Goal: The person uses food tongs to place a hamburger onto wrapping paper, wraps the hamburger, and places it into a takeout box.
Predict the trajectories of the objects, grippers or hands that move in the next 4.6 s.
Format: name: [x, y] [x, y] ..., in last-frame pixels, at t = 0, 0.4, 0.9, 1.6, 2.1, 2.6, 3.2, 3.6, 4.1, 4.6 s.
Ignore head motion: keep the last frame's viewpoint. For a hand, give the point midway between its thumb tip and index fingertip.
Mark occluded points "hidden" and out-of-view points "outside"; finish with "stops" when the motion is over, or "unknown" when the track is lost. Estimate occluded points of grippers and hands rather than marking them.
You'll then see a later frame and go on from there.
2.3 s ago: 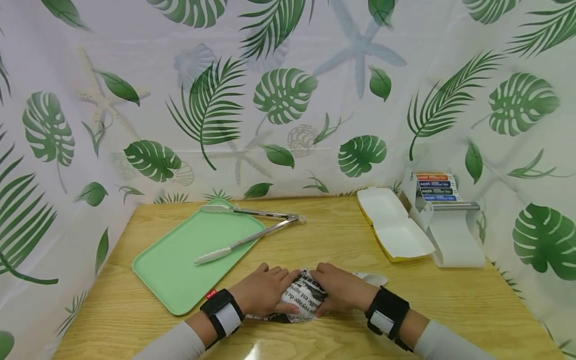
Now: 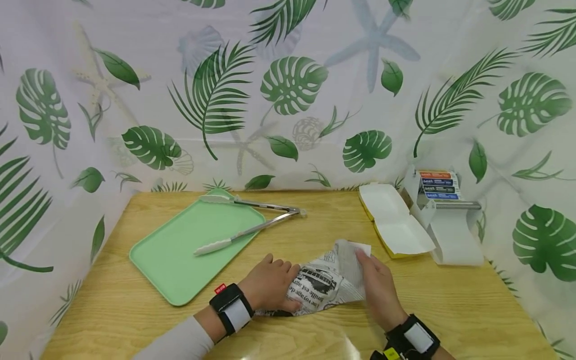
hamburger in newsprint wrapping paper: [312, 286] [309, 287] [304, 283] [300, 286] [299, 287] [295, 288] [286, 289] [285, 289] [287, 287] [302, 289]
left hand: [308, 278] [308, 277] [306, 276] [303, 282] [292, 286] [285, 284] [255, 274] [242, 285] [245, 273] [311, 258]
right hand: [358, 241] [322, 245] [302, 267] [304, 268] [305, 272] stops

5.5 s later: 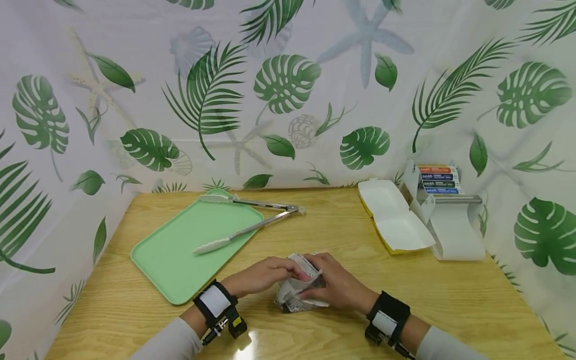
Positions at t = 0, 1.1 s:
right hand: [307, 265] [321, 266]

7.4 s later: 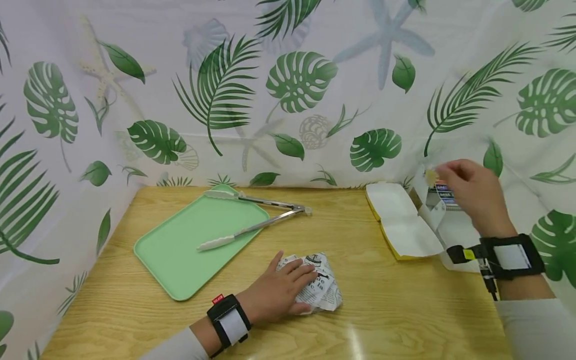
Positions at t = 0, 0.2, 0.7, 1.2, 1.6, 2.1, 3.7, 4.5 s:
yellow label sticker: [431, 178] [361, 228] [332, 284] [327, 280] stops
left hand: [321, 280] [322, 280] [322, 279] [323, 280] [326, 289] stops
right hand: [432, 173] [378, 213] [339, 252] [332, 248] [329, 250] [329, 255] [334, 265] [344, 252]

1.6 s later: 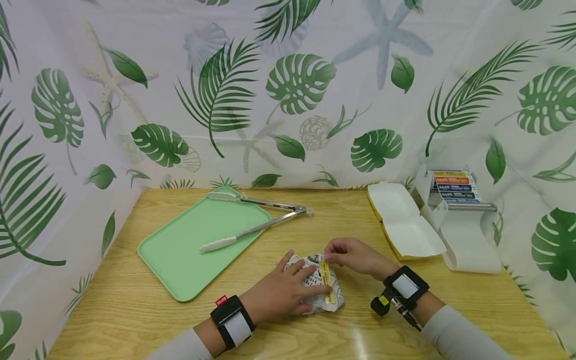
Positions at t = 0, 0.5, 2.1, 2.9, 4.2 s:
hamburger in newsprint wrapping paper: [312, 284] [313, 284] [313, 283] [313, 284] [288, 288]
yellow and white takeout box: [405, 220] [405, 220] [405, 220] [405, 220] [387, 248]
yellow label sticker: [327, 281] [327, 282] [325, 281] [326, 282] [302, 288]
left hand: [328, 289] [328, 291] [328, 291] [328, 290] [301, 285]
right hand: [331, 251] [331, 255] [336, 265] [345, 252] [361, 273]

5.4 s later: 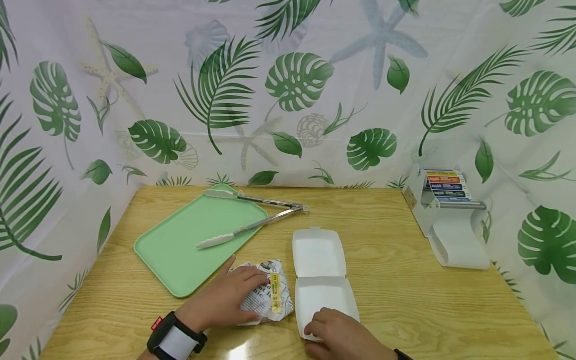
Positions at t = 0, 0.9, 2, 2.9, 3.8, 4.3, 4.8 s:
hamburger in newsprint wrapping paper: [263, 292] [259, 291] [323, 288] [326, 299] stops
yellow label sticker: [275, 292] [274, 291] [344, 295] [346, 305] stops
left hand: [277, 290] [248, 272] [310, 268] [305, 278] [318, 291] [317, 289] [321, 293]
right hand: [313, 328] [283, 268] [346, 266] [354, 278] [343, 293] [343, 296] [341, 300]

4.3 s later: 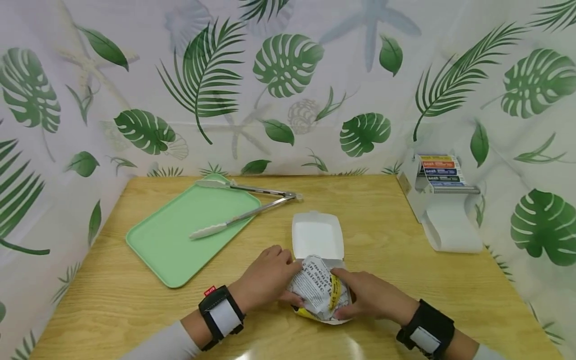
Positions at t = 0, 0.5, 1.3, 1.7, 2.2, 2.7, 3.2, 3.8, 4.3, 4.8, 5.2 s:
hamburger in newsprint wrapping paper: [320, 288] [320, 290] [319, 285] [320, 285] [319, 286] [319, 287] [318, 286] [323, 299] stops
yellow and white takeout box: [320, 262] [318, 261] [318, 260] [318, 260] [317, 260] [316, 261] [316, 260] [314, 260] [319, 268] [319, 282] [316, 284]
left hand: [310, 278] [314, 281] [310, 276] [311, 274] [306, 281] [307, 282] [311, 277] [301, 242] [300, 235] [302, 260] [301, 265]
right hand: [336, 284] [333, 287] [336, 280] [336, 279] [338, 281] [336, 281] [336, 279] [344, 233] [345, 226] [340, 262] [340, 274]

